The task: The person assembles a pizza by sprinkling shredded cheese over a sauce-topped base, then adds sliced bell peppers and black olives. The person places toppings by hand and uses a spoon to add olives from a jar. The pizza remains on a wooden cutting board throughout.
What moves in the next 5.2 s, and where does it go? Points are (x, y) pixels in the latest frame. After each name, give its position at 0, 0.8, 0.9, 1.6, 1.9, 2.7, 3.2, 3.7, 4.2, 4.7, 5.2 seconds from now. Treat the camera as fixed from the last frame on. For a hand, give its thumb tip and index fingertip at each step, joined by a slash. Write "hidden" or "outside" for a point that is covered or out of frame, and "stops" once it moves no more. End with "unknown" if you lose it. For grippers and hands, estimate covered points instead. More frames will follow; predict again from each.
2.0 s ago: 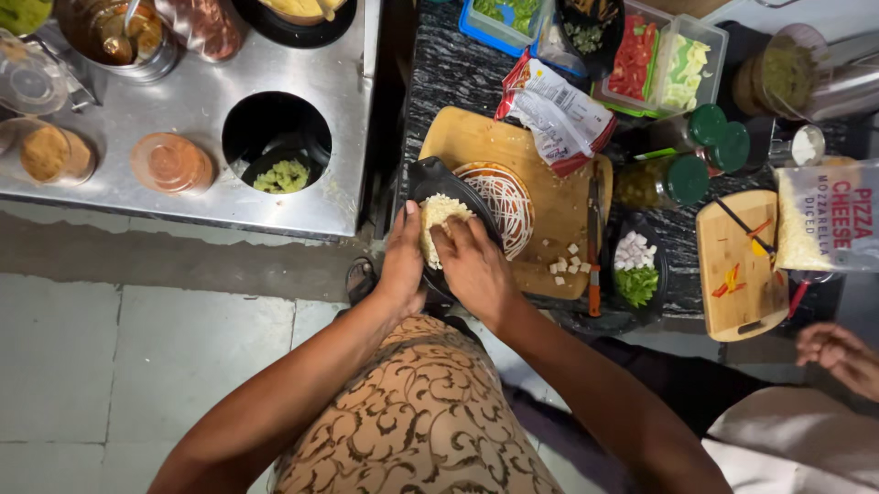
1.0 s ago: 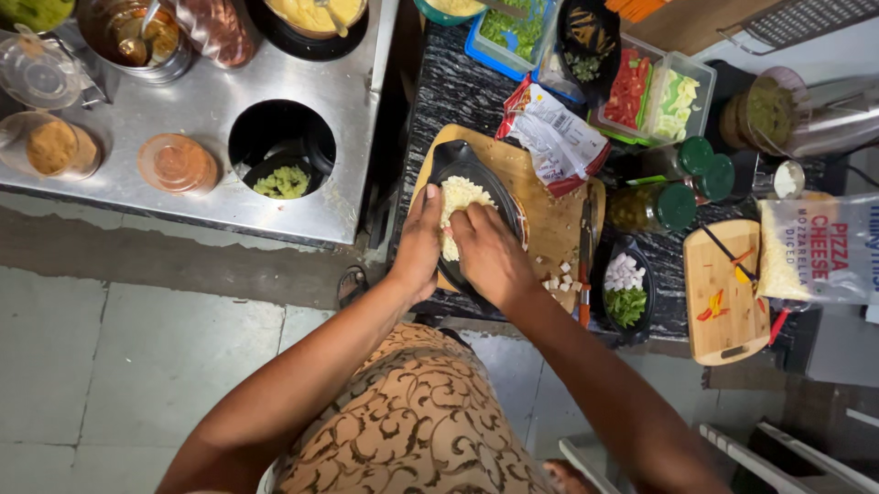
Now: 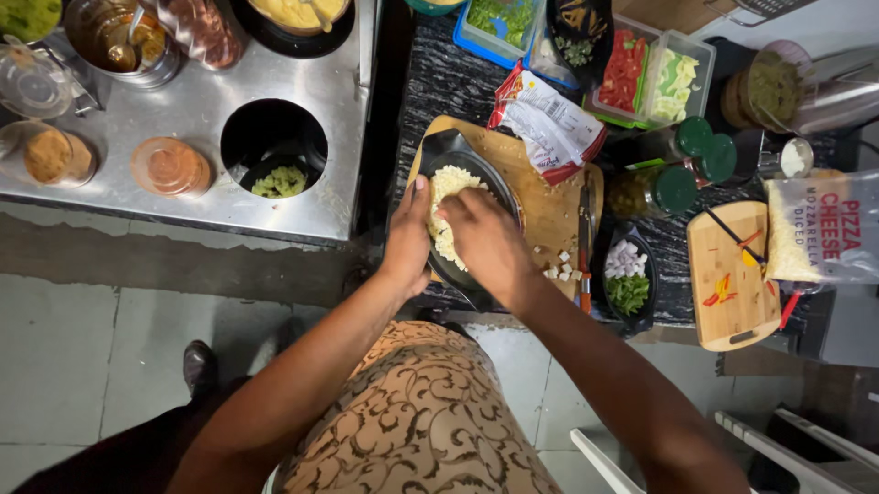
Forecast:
black oval dish: (467, 217) (453, 229) (452, 231) (456, 241) (451, 242) (436, 246) (420, 253) (373, 256) (375, 258) (401, 251) (371, 249)
handful of shredded cheese: (450, 206) (441, 231) (441, 234) (442, 244) (437, 248) (458, 250) (461, 258) (501, 215) (506, 219) (519, 219) (499, 224)
left hand: (418, 181)/(441, 175) (417, 191)/(441, 187) (417, 194)/(439, 191) (414, 203)/(439, 199) (423, 209)/(438, 200) (405, 215)/(425, 210) (383, 222)/(408, 220) (328, 229)/(351, 222) (331, 229)/(356, 226) (363, 206)/(402, 218) (324, 210)/(368, 218)
right hand: (448, 218)/(445, 209) (451, 238)/(436, 223) (461, 254)/(441, 222) (448, 257)/(439, 226) (445, 277)/(437, 217) (460, 224)/(444, 233) (471, 245)/(450, 239) (495, 221)/(489, 207) (504, 218)/(494, 209) (513, 221)/(506, 211) (512, 213)/(493, 207)

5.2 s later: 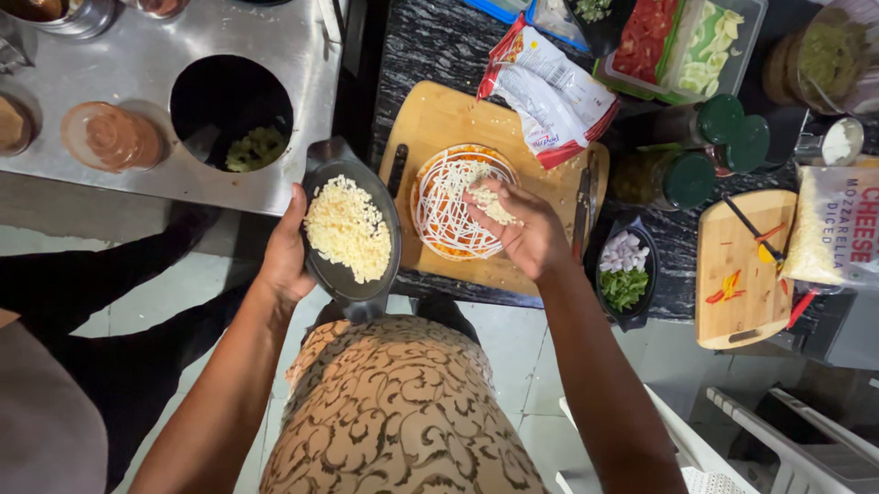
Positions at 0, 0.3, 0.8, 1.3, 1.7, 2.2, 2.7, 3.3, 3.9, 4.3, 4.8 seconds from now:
black oval dish: (349, 231) (365, 248) (366, 271) (367, 274) (395, 253) (426, 240) (423, 234) (417, 240) (361, 245) (355, 245) (353, 245)
handful of shredded cheese: (492, 204) (494, 217) (515, 220) (521, 231) (504, 223) (425, 249) (434, 240) (436, 257) (516, 211) (519, 200) (527, 210)
left hand: (292, 189)/(346, 194) (317, 206)/(360, 215) (324, 228)/(357, 228) (326, 238)/(362, 239) (347, 214)/(392, 222) (391, 210)/(409, 196) (384, 204)/(402, 187) (378, 214)/(399, 200) (314, 221)/(338, 207) (308, 223)/(333, 209) (303, 225)/(329, 211)
right hand: (507, 193)/(485, 185) (513, 202)/(489, 196) (535, 207)/(513, 201) (532, 218)/(520, 207) (485, 221)/(486, 195) (420, 263)/(421, 231) (447, 232)/(429, 221) (438, 239)/(422, 238) (512, 188)/(508, 189) (511, 178)/(510, 175) (532, 197)/(529, 193)

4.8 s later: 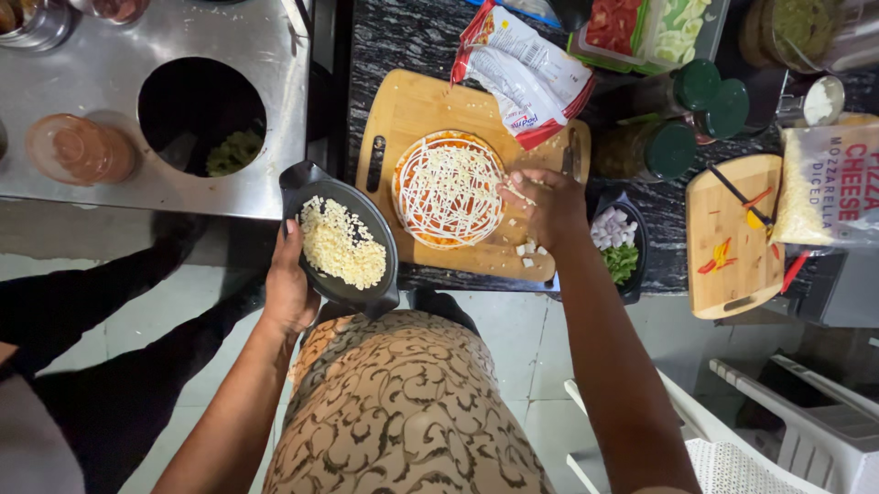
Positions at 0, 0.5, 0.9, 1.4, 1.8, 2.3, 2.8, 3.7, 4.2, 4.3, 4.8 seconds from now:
black oval dish: (342, 239) (344, 243) (330, 230) (333, 240) (333, 247) (388, 233) (412, 223) (451, 213) (475, 219) (474, 220) (461, 213)
handful of shredded cheese: (516, 192) (520, 202) (514, 229) (504, 222) (512, 227) hidden hidden hidden (471, 206) (459, 223) (494, 225)
left hand: (289, 221)/(315, 206) (292, 222)/(319, 207) (276, 211)/(300, 197) (281, 217)/(306, 207) (279, 220)/(311, 209) (353, 194)/(374, 189) (384, 182)/(402, 182) (423, 171)/(438, 171) (457, 185)/(468, 178) (458, 185)/(469, 180) (442, 179)/(454, 179)
right hand: (520, 178)/(518, 174) (532, 196)/(520, 190) (524, 225)/(516, 222) (515, 218)/(510, 218) (528, 215)/(524, 214) (552, 240)/(547, 236) (542, 252)/(540, 251) (551, 224)/(562, 205) (468, 245)/(467, 210) (460, 238)/(464, 212) (512, 206)/(497, 205)

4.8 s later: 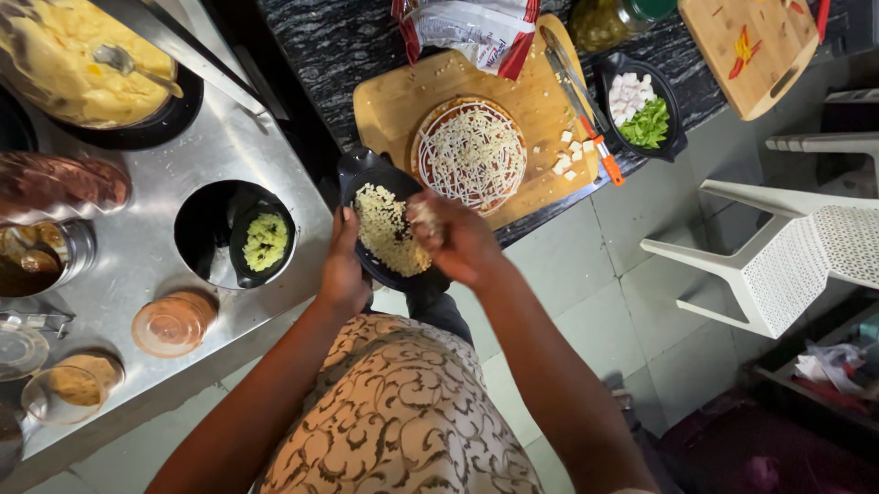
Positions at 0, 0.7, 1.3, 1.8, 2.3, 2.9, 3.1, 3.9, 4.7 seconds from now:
black oval dish: (391, 225) (407, 254) (407, 256) (401, 254) (384, 245) (376, 244) (373, 247) (408, 232) (316, 269)
handful of shredded cheese: (426, 220) (486, 220) (489, 220) (504, 205) (509, 200) (525, 170) (521, 185) (400, 236) (416, 204)
left hand: (347, 210)/(368, 195) (368, 232)/(381, 215) (371, 235)/(385, 222) (360, 233)/(375, 222) (339, 230)/(360, 218) (328, 229)/(353, 216) (325, 231)/(351, 217) (365, 213)/(385, 200) (252, 276)/(281, 248)
right hand: (433, 190)/(417, 199) (489, 200)/(480, 198) (484, 212)/(482, 209) (501, 197)/(499, 193) (505, 193)/(507, 189) (515, 171)/(515, 161) (516, 192)/(513, 176) (410, 269)/(390, 250) (411, 201)/(402, 195)

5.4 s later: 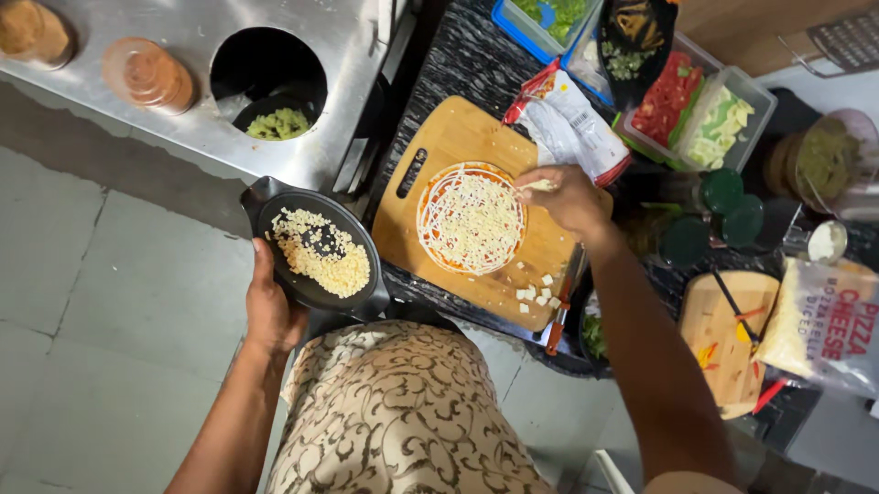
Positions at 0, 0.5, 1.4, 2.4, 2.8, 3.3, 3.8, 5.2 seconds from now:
black oval dish: (317, 250) (298, 274) (295, 285) (376, 255) (378, 241) (370, 224) (348, 224) (409, 237)
handful of shredded cheese: (540, 185) (510, 158) (438, 205) (356, 250) (360, 235) (454, 209) (493, 191) (387, 241)
left hand: (254, 239)/(298, 222) (236, 275)/(279, 250) (231, 290)/(272, 262) (322, 235)/(352, 221) (333, 217)/(359, 204) (322, 192)/(352, 181) (293, 197)/(325, 187) (371, 199)/(395, 193)
right hand: (521, 193)/(519, 186) (503, 176)/(495, 168) (454, 201)/(427, 204) (372, 290)/(349, 261) (363, 256)/(359, 236) (442, 217)/(438, 211) (492, 197)/(480, 189) (393, 264)/(387, 240)

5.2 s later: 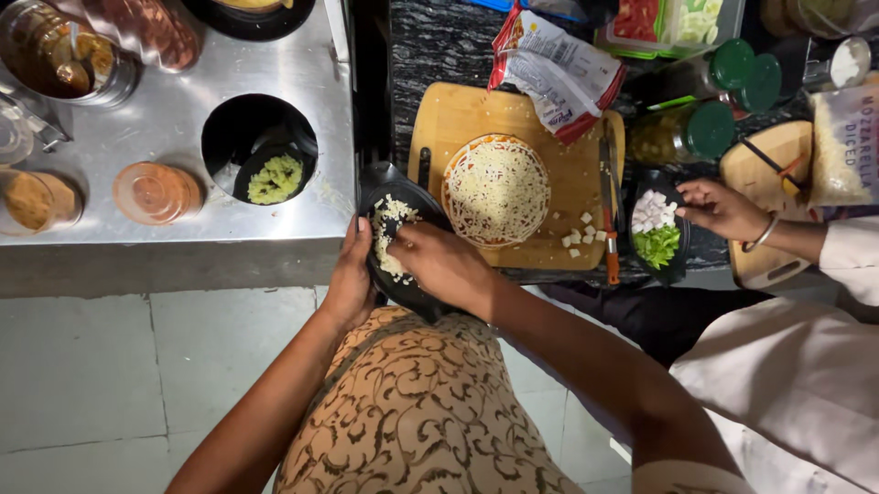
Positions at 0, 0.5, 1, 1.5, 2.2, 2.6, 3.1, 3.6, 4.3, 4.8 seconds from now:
black oval dish: (409, 242) (406, 237) (407, 236) (394, 241) (380, 241) (377, 243) (383, 238) (442, 234) (414, 229) (371, 232)
handful of shredded cheese: (390, 252) (390, 247) (488, 213) (558, 241) (537, 246) (510, 202) (471, 217) (428, 234) (536, 202) hidden
left hand: (360, 220)/(380, 204) (366, 216)/(386, 203) (365, 213)/(387, 202) (348, 218)/(372, 210) (332, 223)/(357, 213) (327, 226)/(353, 216) (332, 220)/(361, 213) (407, 211)/(420, 200) (370, 208)/(389, 196) (318, 213)/(347, 203)
right hand: (404, 272)/(389, 251) (399, 260)/(390, 243) (490, 211)/(483, 202) (565, 239)/(563, 225) (524, 248)/(527, 237) (511, 207)/(506, 196) (600, 183)/(599, 165) (434, 265)/(422, 237) (528, 202)/(528, 193) (566, 191)/(565, 180)

